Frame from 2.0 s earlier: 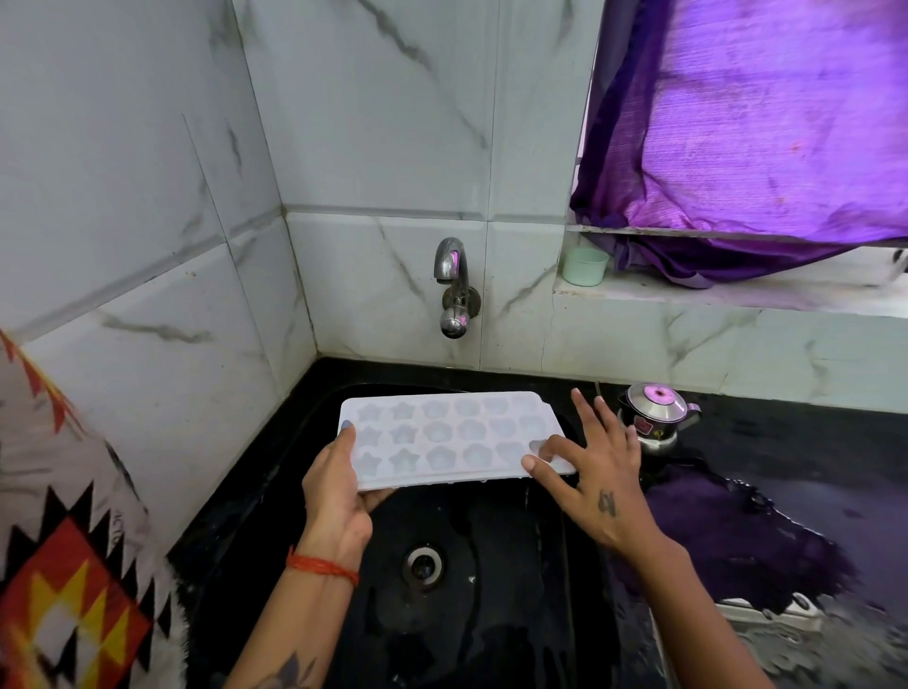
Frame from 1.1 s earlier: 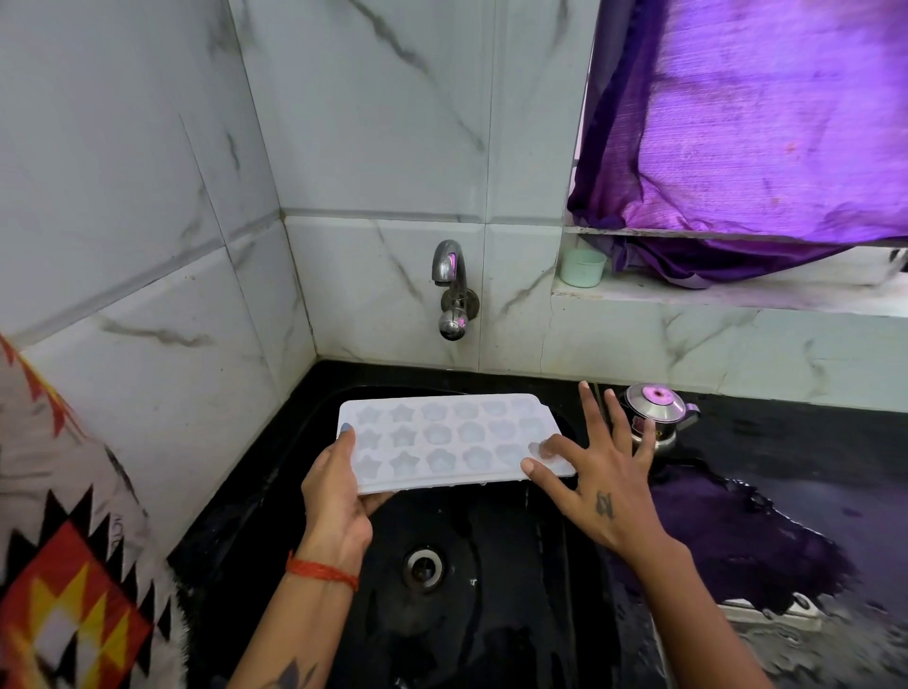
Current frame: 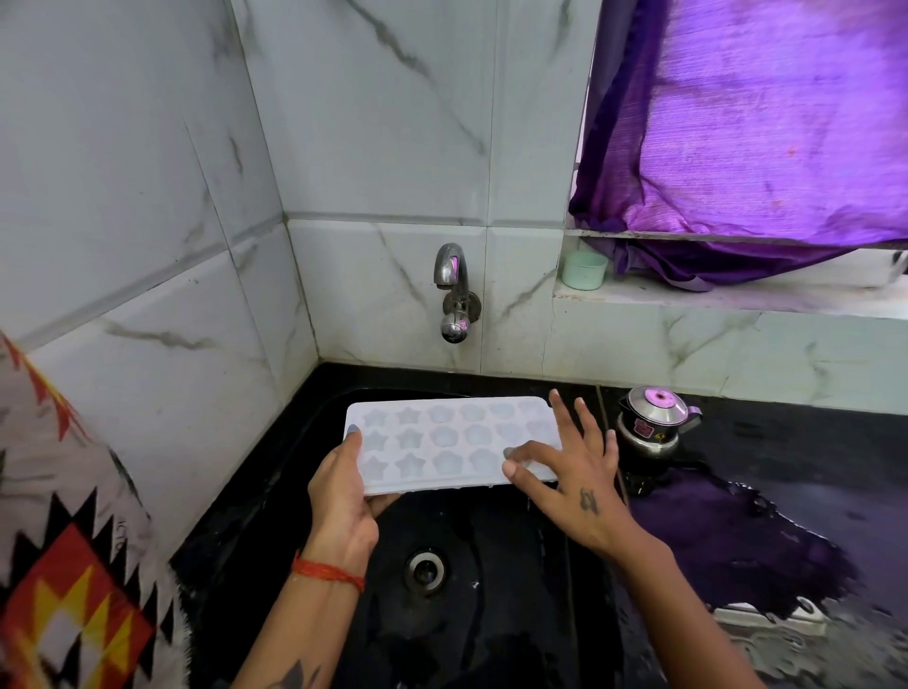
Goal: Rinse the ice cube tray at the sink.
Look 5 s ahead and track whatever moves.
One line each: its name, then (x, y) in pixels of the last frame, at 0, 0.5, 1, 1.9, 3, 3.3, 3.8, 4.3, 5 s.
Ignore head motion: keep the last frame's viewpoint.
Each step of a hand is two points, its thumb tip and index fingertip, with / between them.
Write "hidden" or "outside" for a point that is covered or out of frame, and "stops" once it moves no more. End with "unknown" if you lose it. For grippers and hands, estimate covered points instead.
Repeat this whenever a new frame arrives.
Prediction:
white ice cube tray: (458, 443) (460, 446) (461, 448) (465, 447) (470, 451) (469, 451) (472, 452) stops
left hand: (363, 424)/(373, 432) (364, 425)/(374, 434) (365, 427)/(374, 436) (368, 428)/(379, 436) (373, 428)/(384, 435) (371, 430)/(381, 436) (374, 430)/(385, 436) (377, 430)/(389, 437) (381, 429)/(394, 438)
right hand: (510, 467)/(500, 467) (507, 471)/(506, 471) (509, 470)/(517, 475) (490, 471)/(490, 459) (486, 475)/(492, 482) (489, 476)/(472, 473) (478, 464)/(471, 455) (449, 474)/(456, 480) (452, 474)/(464, 480)

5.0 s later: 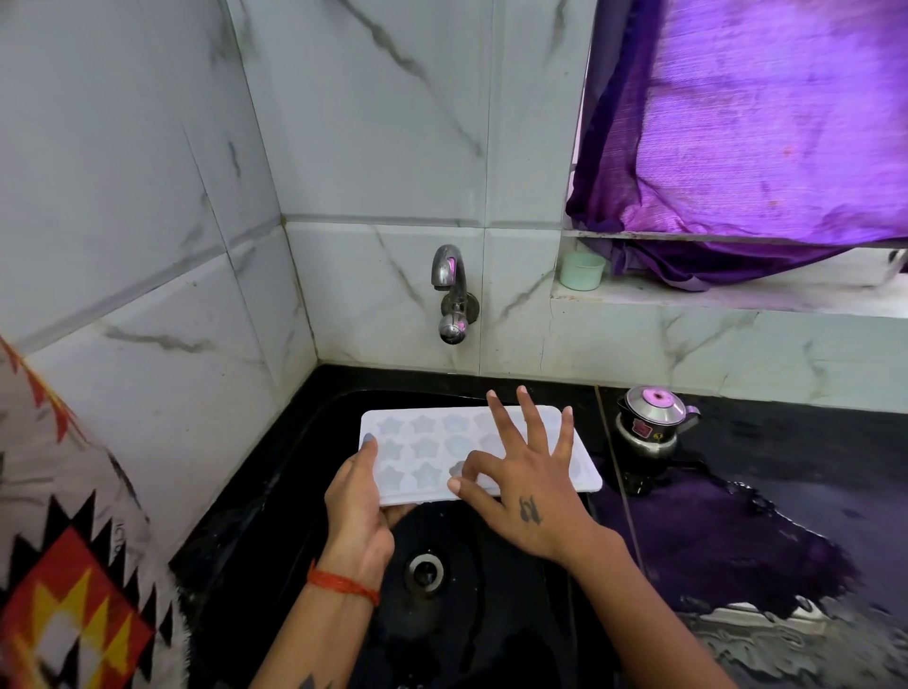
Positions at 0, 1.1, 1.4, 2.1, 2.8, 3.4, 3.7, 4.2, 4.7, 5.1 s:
right hand: (450, 475)/(462, 481) (416, 483)/(416, 478) (415, 480)/(425, 483) (416, 479)/(418, 479) (399, 478)/(393, 474) (397, 486)/(397, 496) (393, 482)/(376, 480) (394, 482)/(377, 480) (447, 458)/(450, 413) (501, 440)/(536, 402)

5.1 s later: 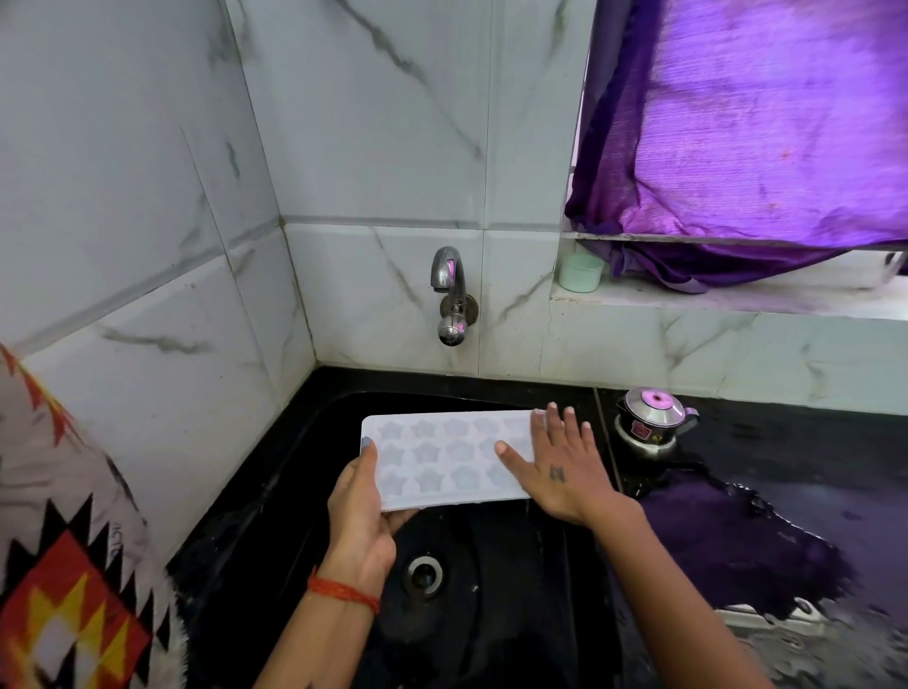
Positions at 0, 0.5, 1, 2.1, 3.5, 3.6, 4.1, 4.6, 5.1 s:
white ice cube tray: (477, 459) (473, 457) (446, 456) (469, 443) (464, 425) (463, 425) (459, 429) (452, 427) (437, 427)
left hand: (376, 435)/(392, 441) (361, 435)/(389, 442) (335, 440)/(367, 441) (376, 472)/(390, 469) (397, 467)/(387, 450) (399, 467)/(380, 446) (386, 478)/(370, 447) (379, 487)/(365, 441) (365, 479)/(347, 434)
right hand: (501, 443)/(535, 404) (374, 478)/(365, 429) (461, 506)/(444, 453) (548, 429)/(553, 425) (533, 415)/(533, 399) (532, 417)/(532, 400) (533, 424)/(535, 405) (534, 425)/(532, 409) (523, 426)/(523, 404)

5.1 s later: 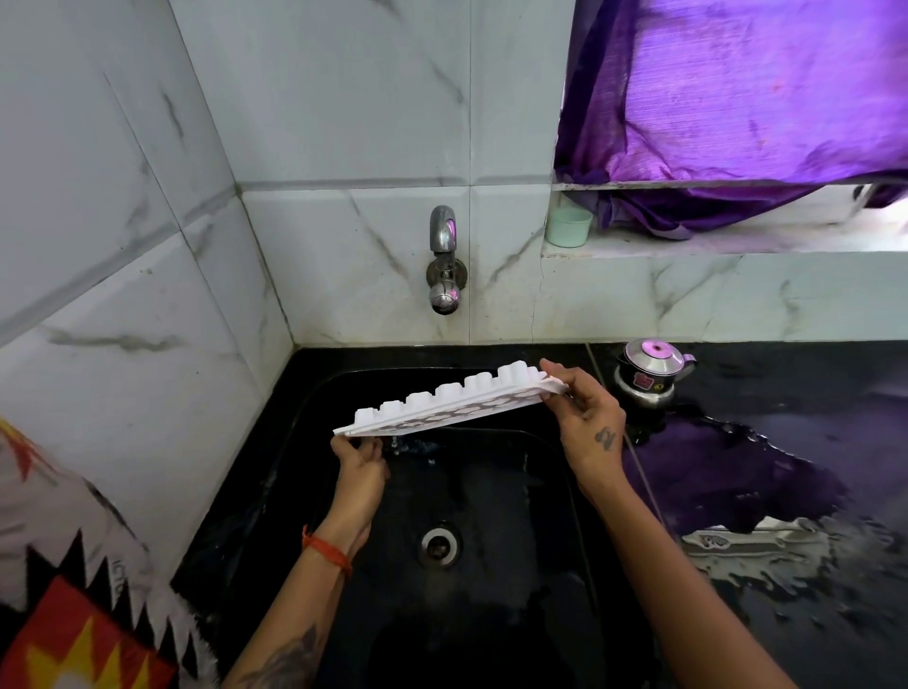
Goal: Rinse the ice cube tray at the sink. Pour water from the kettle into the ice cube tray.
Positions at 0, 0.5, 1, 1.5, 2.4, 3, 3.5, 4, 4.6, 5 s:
white ice cube tray: (451, 402) (456, 423) (541, 482) (733, 508) (794, 540) stops
small steel kettle with lid: (650, 372) (650, 372) (650, 372) (650, 372) (650, 372) (650, 372) (649, 368) (652, 375) (752, 439) (812, 486)
left hand: (378, 464)/(351, 420) (389, 480)/(367, 424) (465, 516)/(464, 506) (639, 538)/(621, 506) (709, 544)/(655, 513) (697, 434)/(637, 410) (684, 385)/(618, 364) (673, 395)/(630, 371) (781, 462)/(723, 433) (871, 508)/(784, 485)
right hand: (542, 391)/(539, 368) (542, 421)/(541, 407) (616, 473)/(615, 472) (816, 517)/(813, 513) (878, 532)/(876, 535) (802, 413)/(802, 399) (691, 354)/(693, 349) (674, 362)/(694, 378) (782, 414)/(805, 437) (834, 457)/(864, 479)

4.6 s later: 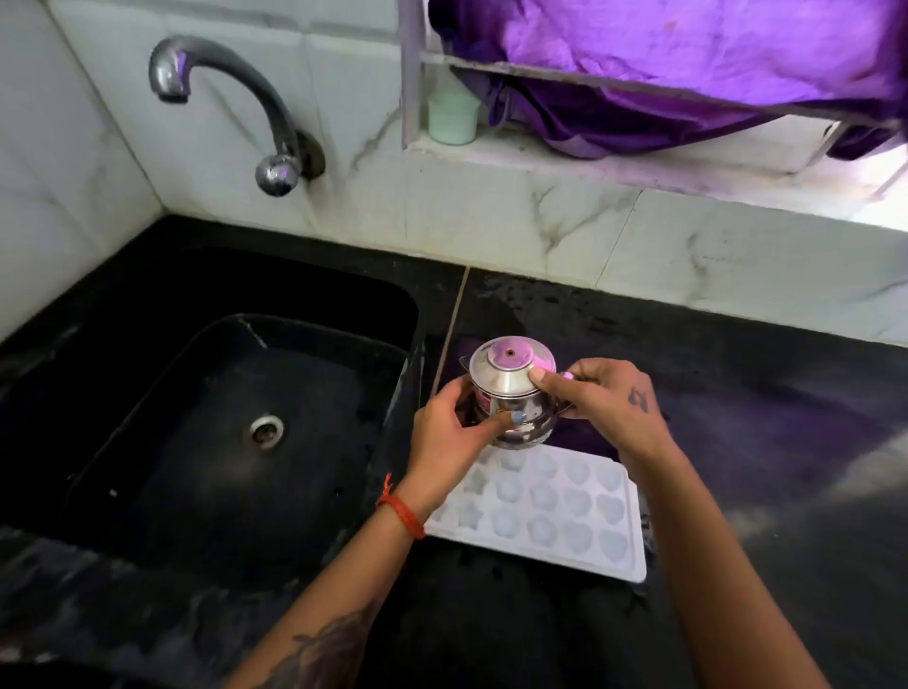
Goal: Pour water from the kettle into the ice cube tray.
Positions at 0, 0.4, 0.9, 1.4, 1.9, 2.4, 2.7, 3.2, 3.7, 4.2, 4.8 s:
small steel kettle with lid: (514, 391) (536, 449) (526, 448) (526, 449) (546, 454) (567, 464) (567, 465) (574, 464) (598, 479) (605, 482) (626, 483)
left hand: (521, 419)/(492, 379) (551, 481)/(519, 443) (532, 473)/(517, 447) (531, 478)/(513, 448) (554, 479)/(521, 439) (569, 490)/(556, 464) (571, 490)/(559, 468) (582, 490)/(553, 453) (604, 506)/(585, 476) (621, 511)/(597, 481) (632, 512)/(617, 483)
right hand: (530, 368)/(553, 399) (544, 423)/(579, 453) (523, 413)/(567, 448) (524, 420)/(568, 454) (553, 431)/(583, 457) (564, 427)/(609, 462) (562, 427)/(606, 460) (587, 444)/(616, 464) (602, 442)/(644, 480) (609, 442)/(649, 479) (641, 450)/(668, 486)

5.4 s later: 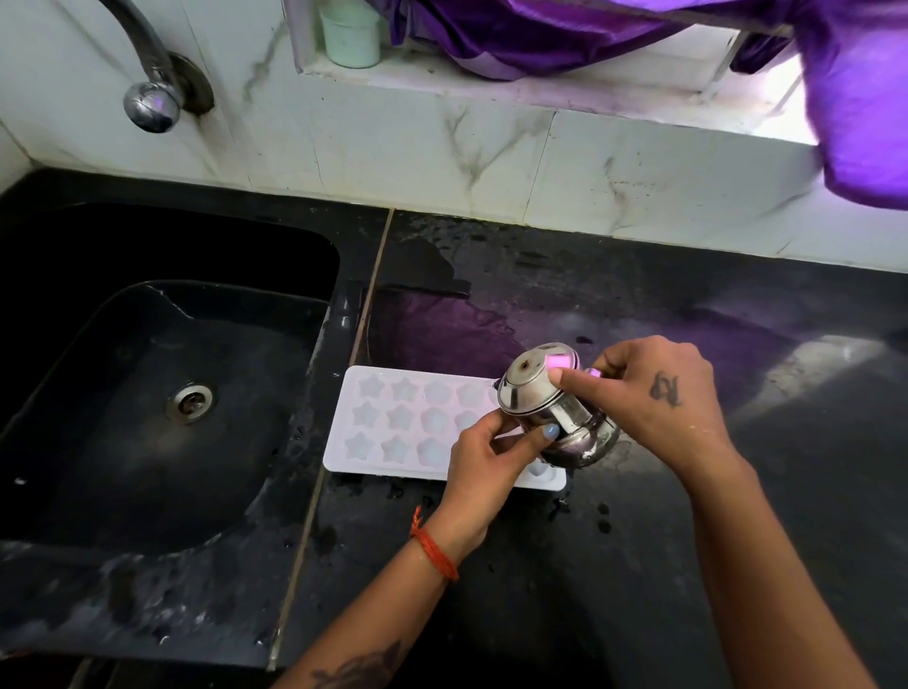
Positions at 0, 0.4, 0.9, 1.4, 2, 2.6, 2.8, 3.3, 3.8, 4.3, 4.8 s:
small steel kettle with lid: (555, 403) (561, 401) (590, 408) (594, 409) (615, 409) (630, 417) (630, 417) (595, 408) (469, 401) (436, 402) (452, 404)
left hand: (564, 428)/(550, 409) (569, 427)/(554, 410) (592, 431)/(581, 412) (604, 432)/(587, 416) (617, 432)/(598, 412) (637, 445)/(617, 427) (639, 445)/(617, 430) (609, 435)/(584, 413) (483, 428)/(462, 407) (437, 430)/(432, 415) (470, 429)/(447, 410)
right hand: (551, 359)/(594, 394) (573, 367)/(600, 399) (597, 364)/(630, 400) (595, 363)/(635, 398) (629, 370)/(651, 402) (634, 375)/(671, 414) (636, 378)/(669, 414) (612, 370)/(637, 404) (464, 363)/(504, 387) (410, 360)/(464, 381) (451, 367)/(486, 393)

